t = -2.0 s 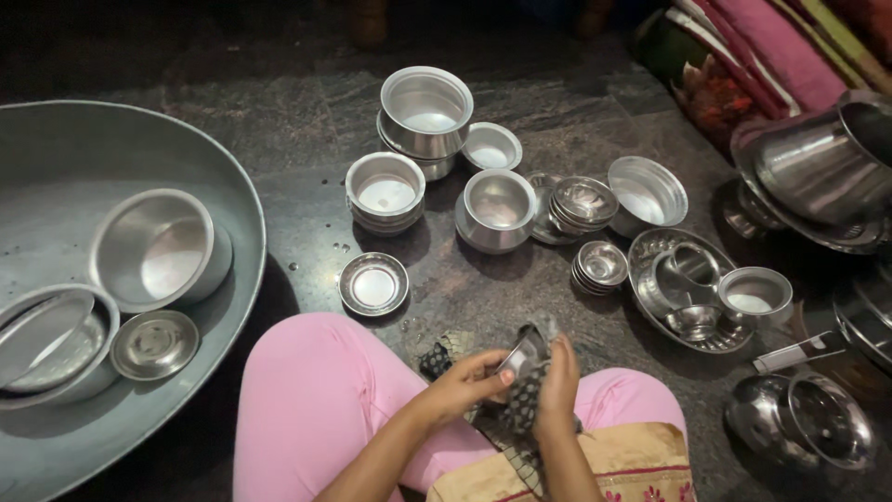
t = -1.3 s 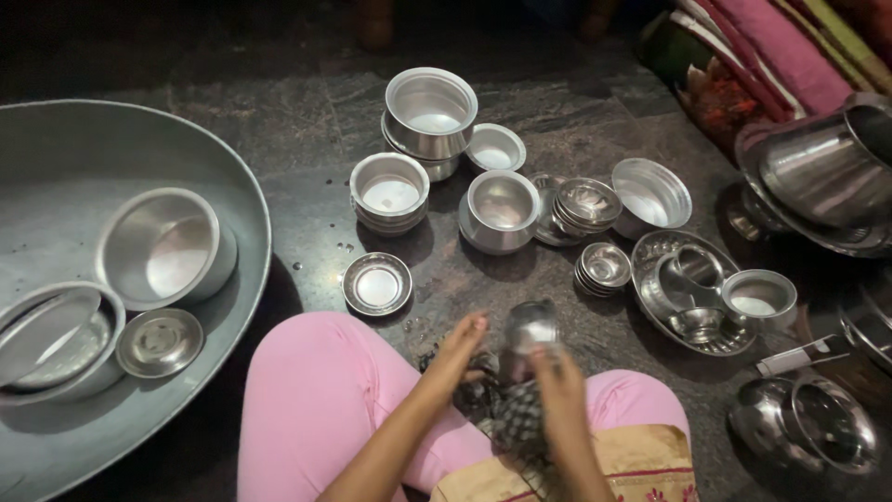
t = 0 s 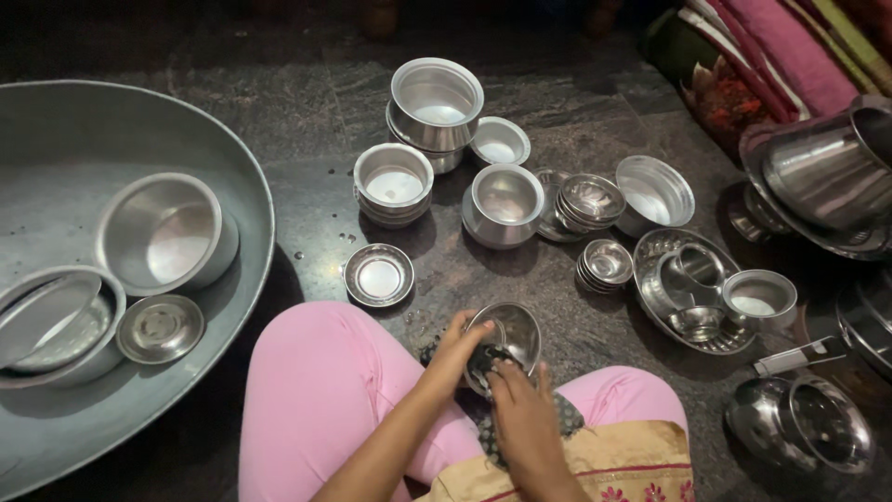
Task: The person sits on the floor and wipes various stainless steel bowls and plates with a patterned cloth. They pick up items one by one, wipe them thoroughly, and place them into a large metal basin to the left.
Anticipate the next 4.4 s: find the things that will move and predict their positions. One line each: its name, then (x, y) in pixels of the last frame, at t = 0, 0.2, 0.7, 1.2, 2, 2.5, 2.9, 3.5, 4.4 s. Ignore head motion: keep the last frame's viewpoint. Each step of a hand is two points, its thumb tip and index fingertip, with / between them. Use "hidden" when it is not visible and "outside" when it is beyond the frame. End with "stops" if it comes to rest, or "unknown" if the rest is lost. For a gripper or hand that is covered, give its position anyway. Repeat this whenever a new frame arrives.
dark patterned cloth: (505, 404) (537, 414) (543, 412) (502, 414) (539, 412) (515, 411) (508, 389) (515, 393) (505, 407)
shiny steel bowl: (503, 346) (504, 341) (508, 345) (508, 351) (512, 333) (513, 333) (511, 347) (522, 352) (520, 342)
left hand: (486, 324)/(485, 316) (499, 332)/(489, 297) (490, 324)/(495, 305) (497, 326)/(497, 308) (504, 333)/(495, 304) (514, 342)/(494, 302) (498, 331)/(500, 311) stops
right hand: (498, 404)/(492, 371) (479, 379)/(485, 358) (485, 403)/(490, 366) (507, 414)/(500, 380) (491, 382)/(495, 359) (499, 378)/(506, 361) (532, 406)/(514, 368) (507, 367)/(514, 334) (498, 374)/(498, 361)

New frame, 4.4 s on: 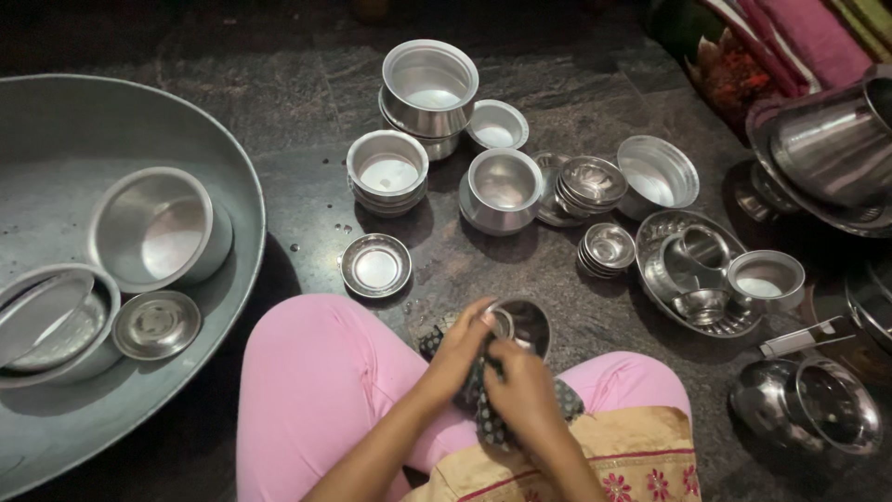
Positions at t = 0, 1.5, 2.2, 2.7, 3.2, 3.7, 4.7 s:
dark patterned cloth: (499, 397) (490, 401) (499, 391) (555, 367) (500, 365) (495, 371) (526, 382)
shiny steel bowl: (514, 332) (166, 327) stops
small steel plate: (375, 265) (375, 265) (380, 259) (499, 310) (493, 334) (486, 326) (518, 344)
left hand: (486, 318)/(494, 303) (438, 244)/(431, 251) (425, 251)/(426, 248) (475, 315)/(479, 302) (492, 346)/(497, 328) (494, 346)/(495, 322) (507, 354)/(516, 350)
right hand: (492, 365)/(493, 351) (478, 395)/(472, 373) (484, 395)/(474, 371) (583, 341)/(593, 309) (520, 309)/(517, 292) (496, 328)/(499, 307) (554, 307)/(548, 298)

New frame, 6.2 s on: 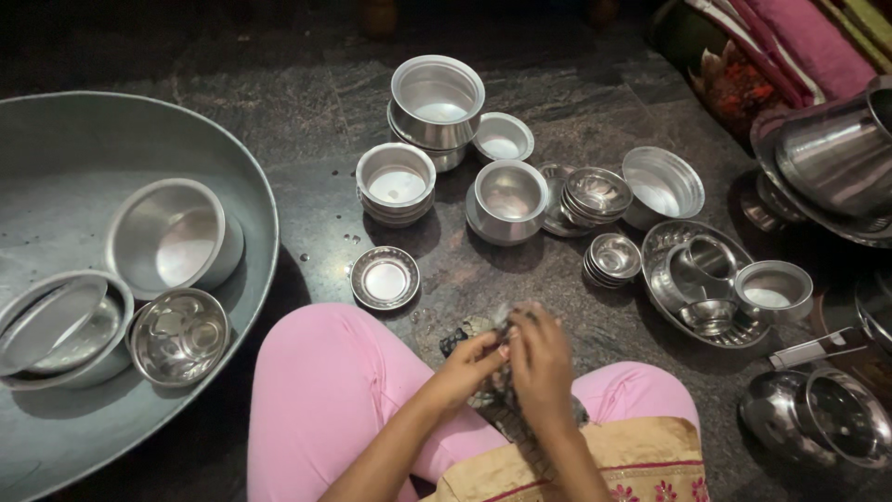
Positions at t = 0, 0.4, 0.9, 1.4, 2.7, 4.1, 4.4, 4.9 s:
dark patterned cloth: (510, 393) (533, 390) (525, 388) (499, 385) (503, 363) (500, 384) (514, 371) (515, 371)
small steel plate: (507, 349) (525, 362) (512, 356) (493, 337) (504, 349) (502, 350) stops
left hand: (508, 353)/(516, 350) (514, 363)/(522, 365) (501, 344)/(513, 344) (483, 327)/(494, 321) (468, 315)/(481, 307) (471, 318)/(493, 313) (476, 319)/(497, 313) (478, 319)/(501, 315)
right hand: (519, 333)/(519, 315) (567, 324)/(557, 317) (551, 325)/(547, 311) (504, 332)/(505, 306) (487, 360)/(489, 329) (490, 383)/(480, 359) (523, 360)/(515, 339) (524, 369)/(516, 346)

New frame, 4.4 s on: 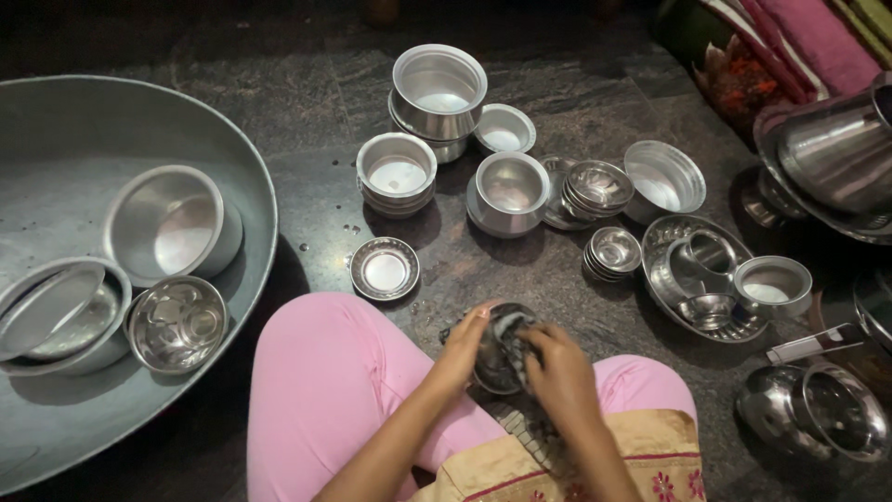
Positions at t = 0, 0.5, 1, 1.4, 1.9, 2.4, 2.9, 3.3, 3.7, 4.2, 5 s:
dark patterned cloth: (519, 365) (520, 365) (521, 364) (519, 374) (522, 372) (523, 368) (524, 367) (505, 381) (512, 377) (510, 398) (509, 398)
small steel plate: (505, 347) (505, 350) (507, 350) (507, 349) (513, 353) (509, 351) (510, 351) (507, 350) (510, 361) (507, 339) (218, 265)
left hand: (481, 313)/(502, 307) (484, 313)/(506, 309) (484, 313)/(506, 309) (485, 314)/(505, 311) (491, 316)/(511, 313) (486, 315)/(507, 312) (490, 315)/(512, 314) (488, 314)/(508, 311) (493, 318)/(509, 326) (484, 313)/(501, 304) (179, 274)/(194, 267)
right hand: (528, 355)/(520, 333) (529, 364)/(521, 340) (526, 363)/(522, 339) (523, 379)/(516, 357) (529, 377)/(522, 357) (526, 366)/(523, 343) (525, 364)/(525, 339) (516, 394)/(508, 370) (510, 364)/(501, 333) (485, 377)/(487, 357) (502, 390)/(498, 378)

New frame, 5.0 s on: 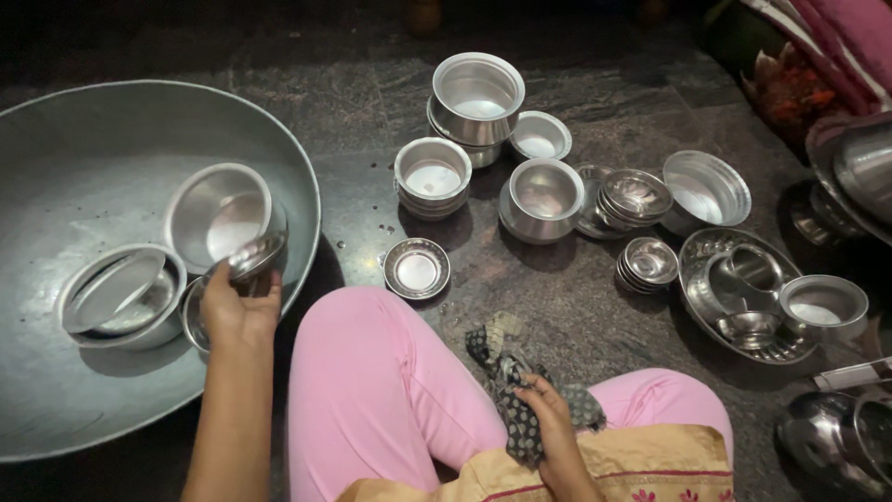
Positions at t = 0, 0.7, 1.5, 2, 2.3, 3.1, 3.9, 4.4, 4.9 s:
dark patterned cloth: (527, 402) (528, 393) (525, 391) (565, 374) (543, 377) (524, 365) (519, 379) (515, 379) (529, 363)
small steel plate: (255, 257) (219, 320) stops
small steel plate: (415, 269) (414, 263) (444, 256) (513, 311) (526, 326) (521, 332) (524, 334) (525, 336) (529, 351)
left hand: (220, 263)/(234, 257) (400, 255)/(374, 259) (416, 261)/(403, 255) (482, 279)/(485, 267) (494, 299)/(513, 286) (497, 303)/(516, 298) (501, 305)/(519, 300) (501, 306)/(520, 302) (515, 318)/(534, 314)
right hand: (520, 393)/(516, 381) (516, 391)/(512, 380) (516, 386)/(511, 377) (581, 348)/(586, 334) (507, 351)/(511, 319) (537, 371)/(527, 349) (509, 376)/(505, 350) (508, 380)/(504, 353) (546, 361)/(538, 329)

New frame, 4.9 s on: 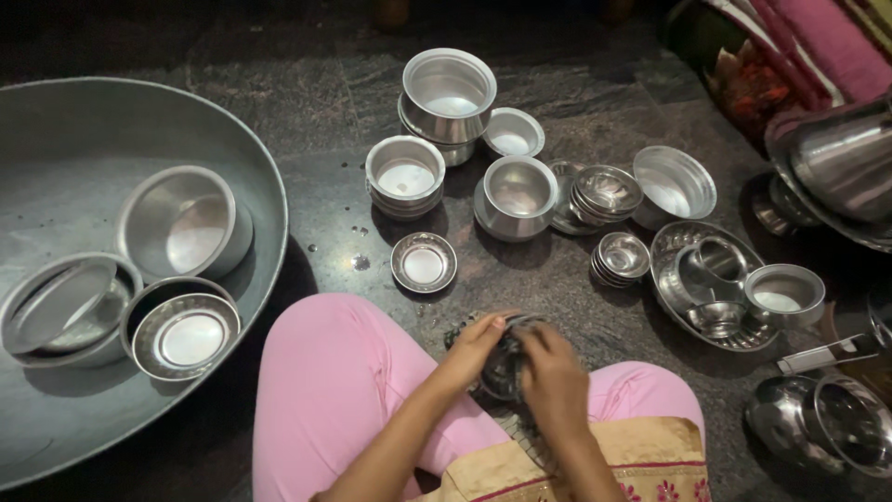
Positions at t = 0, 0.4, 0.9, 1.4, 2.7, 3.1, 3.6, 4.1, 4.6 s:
dark patterned cloth: (513, 365) (507, 384) (505, 379) (505, 383) (526, 386) (567, 385) (524, 383) (517, 382) (520, 398)
small steel plate: (513, 353) (514, 334) (516, 337) (515, 343) (503, 345) (523, 337) (516, 352) (512, 349) (512, 360)
left hand: (498, 320)/(516, 315) (487, 308)/(505, 300) (493, 309)/(513, 305) (493, 311)/(512, 308) (487, 311)/(507, 316) (491, 315)/(500, 316) (509, 335)/(519, 332) (510, 341)/(519, 333) (515, 347)/(518, 353)
right hand: (530, 362)/(521, 331) (495, 376)/(493, 353) (499, 377)/(494, 349) (500, 384)/(496, 359) (511, 381)/(518, 356) (614, 342)/(602, 335) (537, 315)/(537, 306) (525, 328)/(524, 313) (520, 345)/(519, 326)

